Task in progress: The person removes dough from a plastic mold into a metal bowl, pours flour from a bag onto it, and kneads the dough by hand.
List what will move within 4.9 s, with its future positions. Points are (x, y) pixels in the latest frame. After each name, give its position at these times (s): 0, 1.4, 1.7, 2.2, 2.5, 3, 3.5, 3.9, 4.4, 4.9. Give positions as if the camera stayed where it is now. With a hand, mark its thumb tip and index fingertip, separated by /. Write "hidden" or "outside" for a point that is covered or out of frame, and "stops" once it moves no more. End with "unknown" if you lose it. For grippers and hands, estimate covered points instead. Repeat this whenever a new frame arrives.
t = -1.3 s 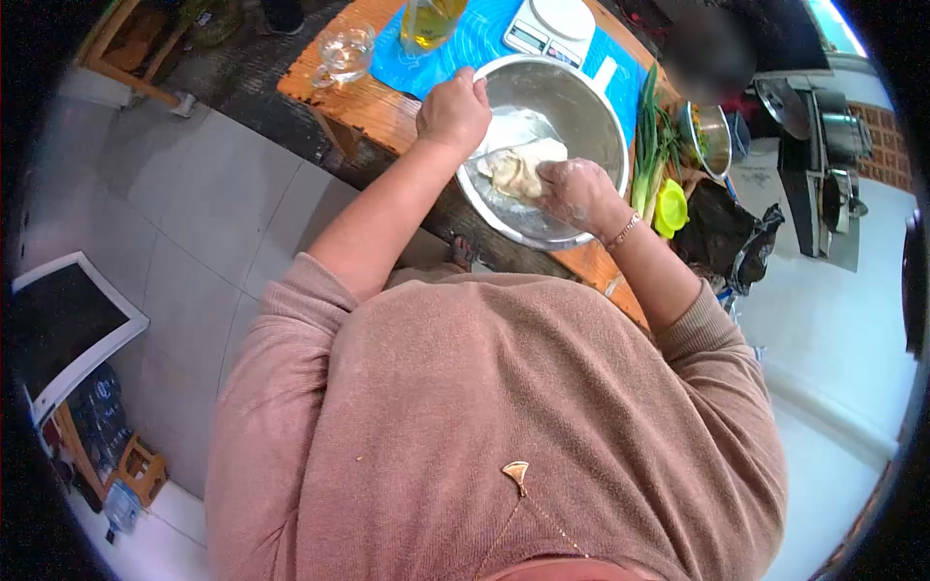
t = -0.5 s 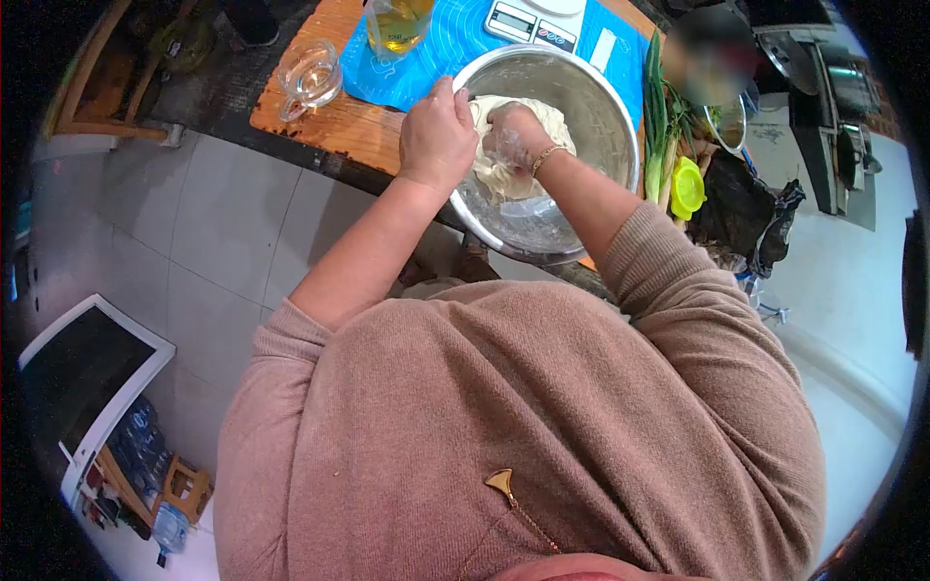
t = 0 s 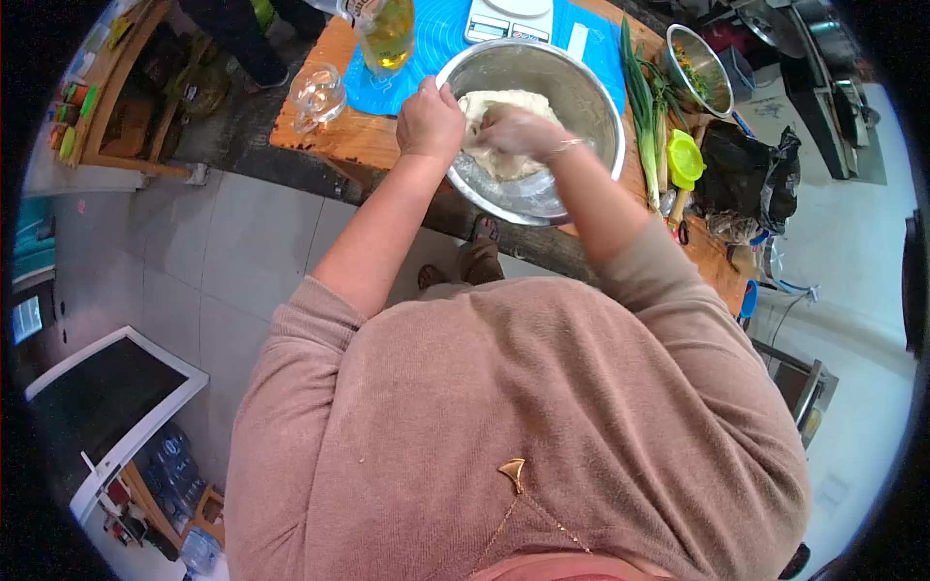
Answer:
large steel mixing bowl: (530, 132) (546, 134) (542, 135) (547, 136) stops
lump of white dough: (507, 134) (517, 145) (525, 144) (539, 170) (544, 179) (525, 145) (524, 140) (523, 127) (523, 129) (565, 158)
left hand: (448, 87)/(437, 90) (469, 89)/(461, 86) (469, 90)/(460, 88) (468, 87)/(459, 88) (471, 88)/(460, 83) (471, 87)/(462, 87) (469, 87)/(460, 87) (471, 87)/(462, 84) (469, 87)/(457, 86) (477, 88)/(471, 83)
right hand: (484, 145)/(485, 137) (504, 107)/(524, 111) (526, 100)/(539, 110) (514, 154)/(527, 138) (579, 184)/(578, 182) (543, 102)/(540, 102) (517, 164)/(513, 110) (476, 129)/(492, 100) (482, 107)/(500, 103) (577, 165)/(588, 160)

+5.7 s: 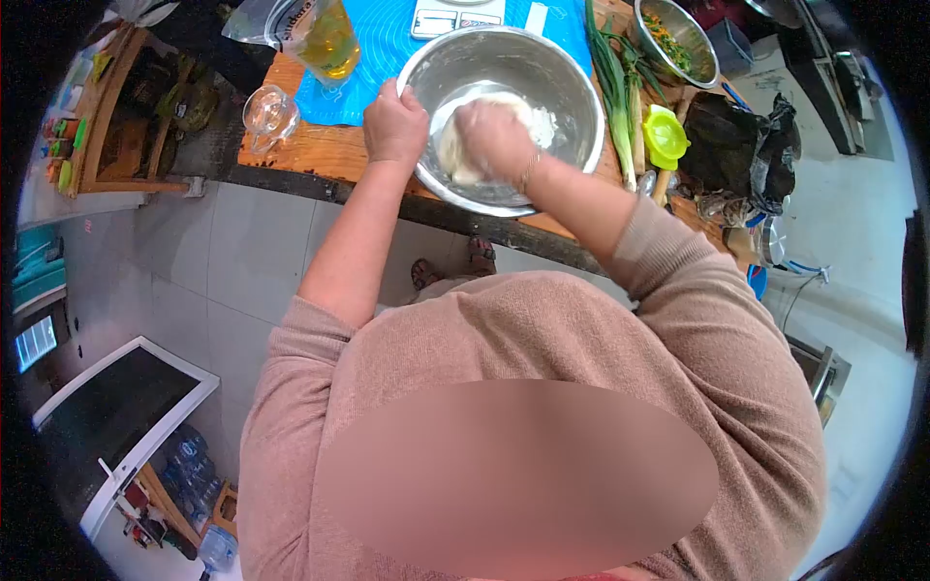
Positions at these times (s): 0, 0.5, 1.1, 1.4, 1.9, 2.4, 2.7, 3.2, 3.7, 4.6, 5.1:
lump of white dough: (480, 139) (505, 141) (475, 96) (474, 76) (500, 134) (489, 100) (501, 122) (468, 145) (476, 145) (475, 117) (535, 119)
left hand: (410, 88)/(402, 87) (405, 89)/(397, 85) (408, 91)/(396, 89) (412, 92)/(401, 91) (415, 92)/(404, 92) (413, 92)/(404, 90) (414, 93)/(403, 96) (415, 92)/(407, 95) (413, 89)/(404, 89) (417, 91)/(405, 93) (398, 113)/(384, 118)
right hand: (472, 134)/(471, 125) (489, 116)/(519, 102) (489, 108)/(493, 81) (503, 94)/(494, 65) (509, 161)/(525, 160) (496, 81)/(497, 68) (514, 138)/(516, 93) (471, 181)/(481, 147) (513, 166)/(506, 166) (453, 122)/(474, 90) (538, 109)/(561, 93)

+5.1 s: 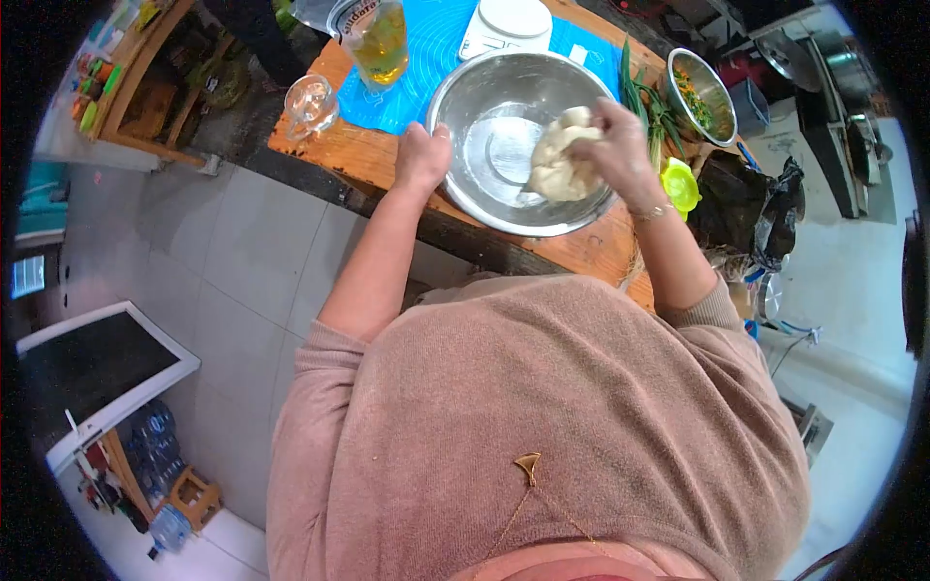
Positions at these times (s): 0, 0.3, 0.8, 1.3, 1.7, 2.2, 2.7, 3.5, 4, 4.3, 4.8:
large steel mixing bowl: (526, 142) (527, 150) (527, 150) (533, 187) (537, 195) (549, 194) (530, 162) (537, 162) (536, 163) (534, 179) (534, 179)
lump of white dough: (567, 157) (617, 99) (534, 166) (544, 194) (547, 196) (564, 187) (494, 154) (554, 184) (491, 164) (483, 203) (527, 186)
left hand: (438, 129)/(422, 131) (459, 174)/(464, 187) (448, 108)/(439, 118) (463, 164)/(463, 172) (491, 119)/(469, 116) (460, 174)/(466, 169) (441, 157)/(435, 164) (500, 82)/(496, 82) (501, 80)/(493, 84) (503, 93)/(496, 94) (506, 94)/(497, 96)
right hand: (572, 147)/(596, 136) (643, 99)/(673, 97) (514, 171)/(537, 181) (540, 212)/(551, 218) (537, 185)/(574, 166) (574, 187)/(583, 163) (483, 173)/(482, 156) (572, 165)/(585, 183) (480, 133)/(491, 133) (472, 200)/(479, 203) (541, 136)/(543, 143)

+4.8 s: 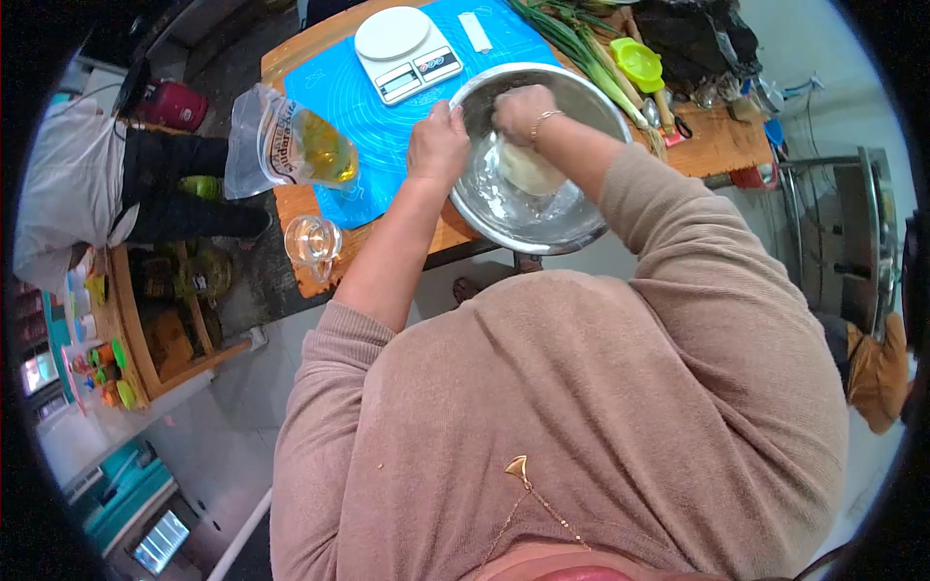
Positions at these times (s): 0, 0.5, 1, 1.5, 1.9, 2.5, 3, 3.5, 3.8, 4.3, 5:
large steel mixing bowl: (539, 158) (539, 156) (536, 137) stops
lump of white dough: (530, 161) (518, 205) (495, 132) (501, 165) (501, 173) (501, 160) (490, 137) (514, 167) (502, 147) (507, 136) (512, 168)
right hand: (507, 114)/(512, 117) (494, 178)/(496, 171) (514, 159)/(520, 106) (526, 176)/(520, 159) (516, 186)/(522, 173) (504, 175)/(513, 175) (484, 106)/(491, 107) (525, 180)/(532, 180) (487, 147)/(492, 147) (508, 127)/(523, 133) (461, 158)/(471, 145)

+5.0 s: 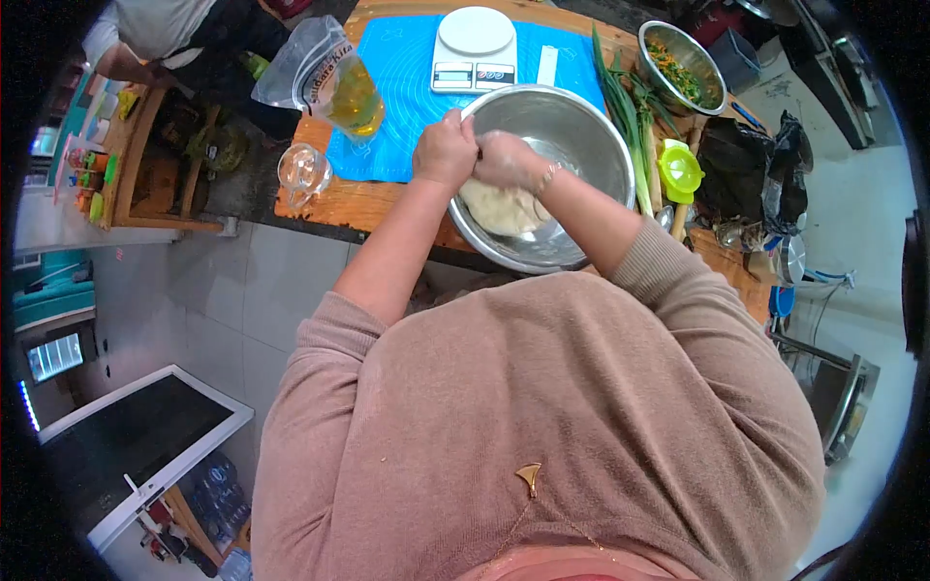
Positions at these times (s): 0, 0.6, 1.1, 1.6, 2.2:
large steel mixing bowl: (541, 179) (533, 161) (532, 161) (539, 163) (543, 172)
lump of white dough: (501, 200) (514, 208) (513, 198) (515, 193) (511, 175)
right hand: (460, 167)/(479, 162) (486, 200)/(507, 195) (493, 140)/(510, 147) (539, 217)/(548, 217) (532, 177)/(535, 178)

